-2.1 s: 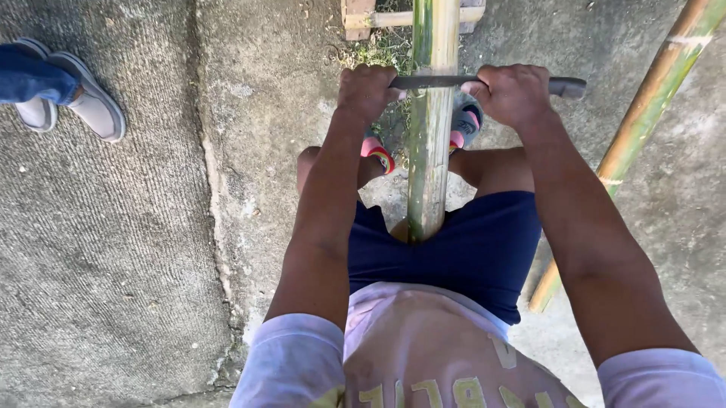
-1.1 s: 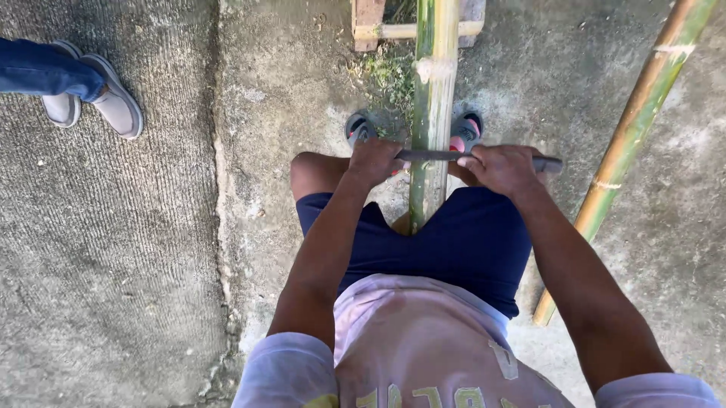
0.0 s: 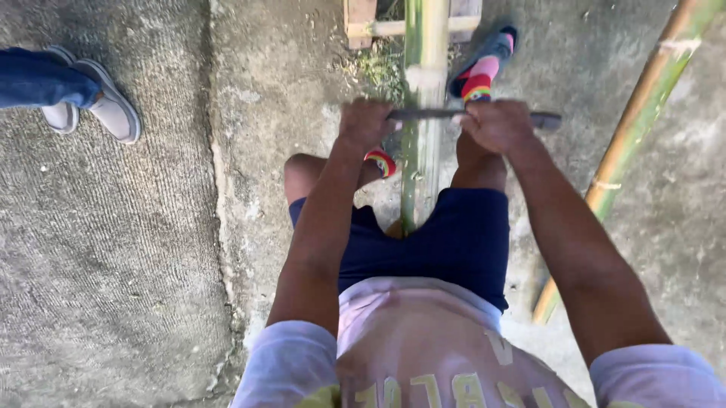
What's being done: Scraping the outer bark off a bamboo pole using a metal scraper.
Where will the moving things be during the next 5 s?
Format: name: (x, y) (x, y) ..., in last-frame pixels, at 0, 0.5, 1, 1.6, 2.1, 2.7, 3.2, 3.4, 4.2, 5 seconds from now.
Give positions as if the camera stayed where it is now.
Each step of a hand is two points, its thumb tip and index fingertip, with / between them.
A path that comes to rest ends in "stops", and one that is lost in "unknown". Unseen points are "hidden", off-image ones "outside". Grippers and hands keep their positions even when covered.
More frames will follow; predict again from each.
long dark metal scraper blade: (442, 113) (439, 159) (433, 108) (437, 197) (436, 93) (432, 142) (435, 177) (441, 124) (441, 115) (436, 166)
left hand: (402, 122)/(394, 116) (382, 171)/(385, 157) (389, 120)/(377, 113) (398, 211)/(392, 199) (394, 107)/(382, 102) (398, 151)/(375, 153) (403, 181)/(383, 178) (407, 131)/(384, 128) (410, 122)/(386, 118) (407, 173)/(384, 172)
right hand: (456, 123)/(474, 123) (450, 167)/(464, 170) (445, 115)/(462, 115) (451, 206)/(464, 206) (450, 100)/(471, 105) (439, 148)/(456, 148) (444, 179)/(461, 182) (450, 129)/(465, 132) (448, 123)/(464, 123) (449, 174)/(461, 175)

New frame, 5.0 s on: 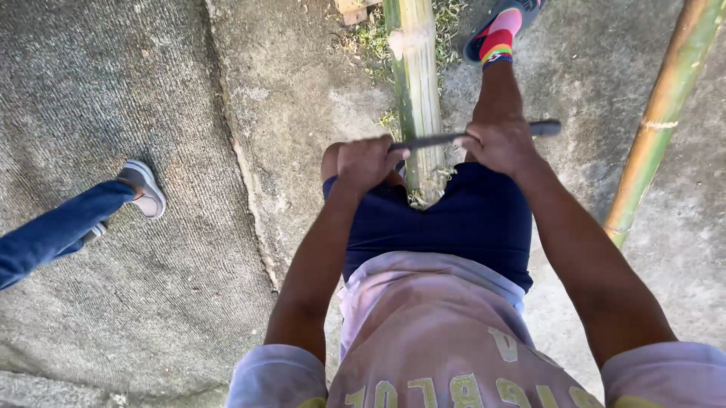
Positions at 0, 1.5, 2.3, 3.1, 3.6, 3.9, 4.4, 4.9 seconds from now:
long dark metal scraper blade: (442, 139) (420, 75) (436, 180) (427, 137) (426, 144) (425, 127) (428, 122) (430, 148)
left hand: (409, 153)/(386, 154) (387, 88)/(359, 94) (406, 186)/(384, 187) (383, 129)/(364, 140) (376, 135)/(363, 140) (374, 120)/(360, 130) (378, 116)/(361, 129) (380, 132)/(367, 140)
right hand: (459, 146)/(475, 145) (435, 79)/(460, 81) (457, 184)/(474, 184) (440, 145)/(466, 141) (441, 150)/(466, 152) (441, 132)/(465, 133) (445, 129)/(469, 134) (446, 148)/(468, 148)

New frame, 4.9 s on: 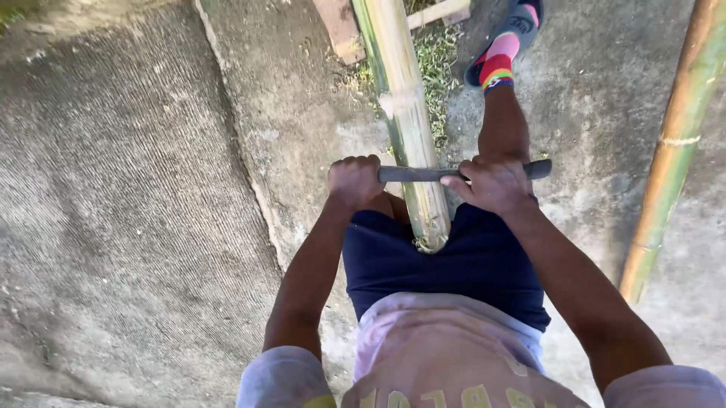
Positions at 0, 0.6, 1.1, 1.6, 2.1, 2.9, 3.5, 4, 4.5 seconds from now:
long dark metal scraper blade: (429, 175) (422, 147) (411, 111) (409, 114) (413, 151) (405, 125) (426, 176) (423, 178) (412, 133)
left hand: (379, 162)/(367, 169) (371, 137)/(361, 144) (355, 103)/(348, 117) (352, 105)/(345, 117) (359, 142)/(352, 140) (350, 120)/(345, 110) (376, 174)/(369, 187) (373, 183)/(368, 182) (361, 134)/(350, 147)
right hand: (443, 176)/(467, 173) (442, 147)/(464, 152) (436, 90)/(451, 108) (433, 95)/(451, 112) (441, 136)/(450, 148) (437, 111)/(445, 125) (454, 152)/(465, 163) (447, 156)/(460, 169) (441, 103)/(453, 119)

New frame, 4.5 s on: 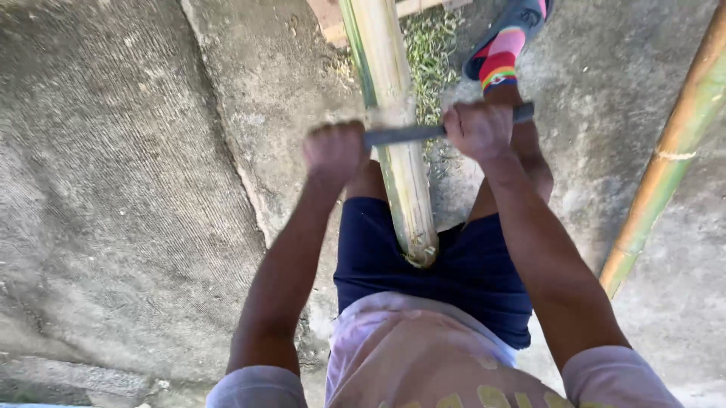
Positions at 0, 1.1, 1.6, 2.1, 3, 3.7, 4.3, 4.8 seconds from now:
long dark metal scraper blade: (414, 133) (427, 165) (404, 130) (410, 187) (411, 128) (405, 146) (402, 113) (404, 130)
left hand: (359, 130)/(348, 144) (380, 168)/(375, 164) (354, 125)/(343, 132) (361, 187)/(353, 186) (359, 124)/(352, 124) (353, 146)/(347, 150) (350, 124)/(340, 131) (360, 131)/(349, 133)
right hand: (446, 102)/(459, 120) (456, 142)/(468, 158) (440, 107)/(449, 123) (440, 169)/(445, 181) (446, 114)/(449, 122) (439, 125)/(443, 133) (436, 106)/(440, 109) (438, 115)/(440, 114)

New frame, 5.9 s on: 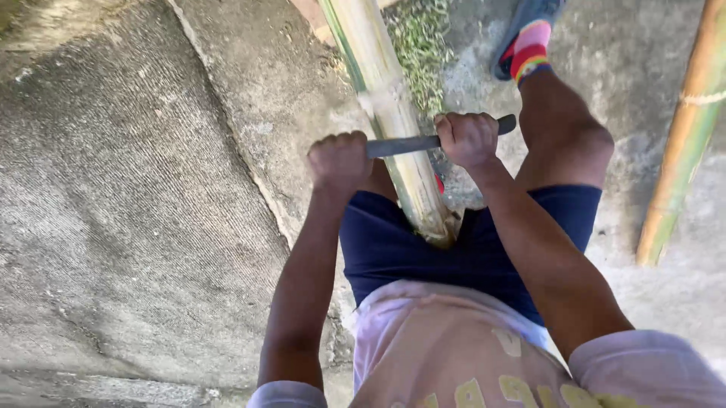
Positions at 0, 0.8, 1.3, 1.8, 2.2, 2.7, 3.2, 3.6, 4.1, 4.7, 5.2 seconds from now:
long dark metal scraper blade: (411, 144) (414, 148) (417, 141) (432, 166) (433, 172) (422, 123) (406, 111) (403, 115) (404, 108) (406, 97) (407, 101)
left hand: (358, 155)/(352, 159) (365, 155)/(358, 154) (371, 151)/(362, 142) (387, 178)/(383, 174) (382, 179)/(379, 173) (367, 124)/(362, 118) (355, 101)/(350, 97) (352, 86)/(348, 81) (351, 82)/(352, 74) (355, 81)/(353, 77) (356, 88)/(355, 81)
right hand: (441, 117)/(446, 124) (443, 123)/(450, 135) (449, 118)/(454, 128) (457, 145)/(473, 152) (464, 157)/(479, 162) (468, 116)/(475, 131) (453, 112)/(452, 131) (443, 125)/(450, 129) (444, 122)/(447, 128) (449, 115)/(455, 120) (450, 113)/(449, 135)

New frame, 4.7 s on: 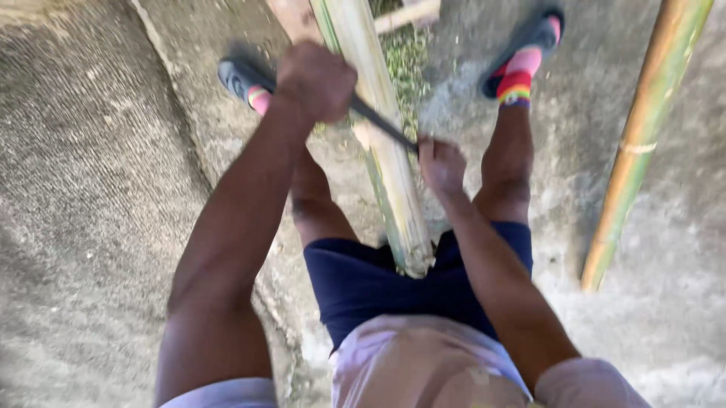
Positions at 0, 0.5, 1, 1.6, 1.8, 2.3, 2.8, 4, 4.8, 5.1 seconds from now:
long dark metal scraper blade: (382, 122) (383, 126) (384, 124) (385, 133) (383, 142) (386, 144) (384, 136) (386, 134) (387, 133) (388, 123)
left hand: (334, 103)/(332, 99) (333, 110)/(333, 103) (333, 106)/(334, 99) (341, 101)/(340, 99) (338, 106)/(335, 101) (327, 126)/(323, 121) (329, 121)/(323, 115) (329, 113)/(325, 108) (330, 108)/(329, 100) (330, 100)/(329, 92)
right hand: (421, 142)/(426, 147) (423, 140)/(421, 161) (422, 146)/(427, 144) (422, 146)/(417, 171) (421, 151)/(420, 170) (434, 145)/(440, 156) (437, 138)/(440, 150) (434, 138)/(439, 153) (427, 144)/(432, 134) (433, 127)/(434, 139)

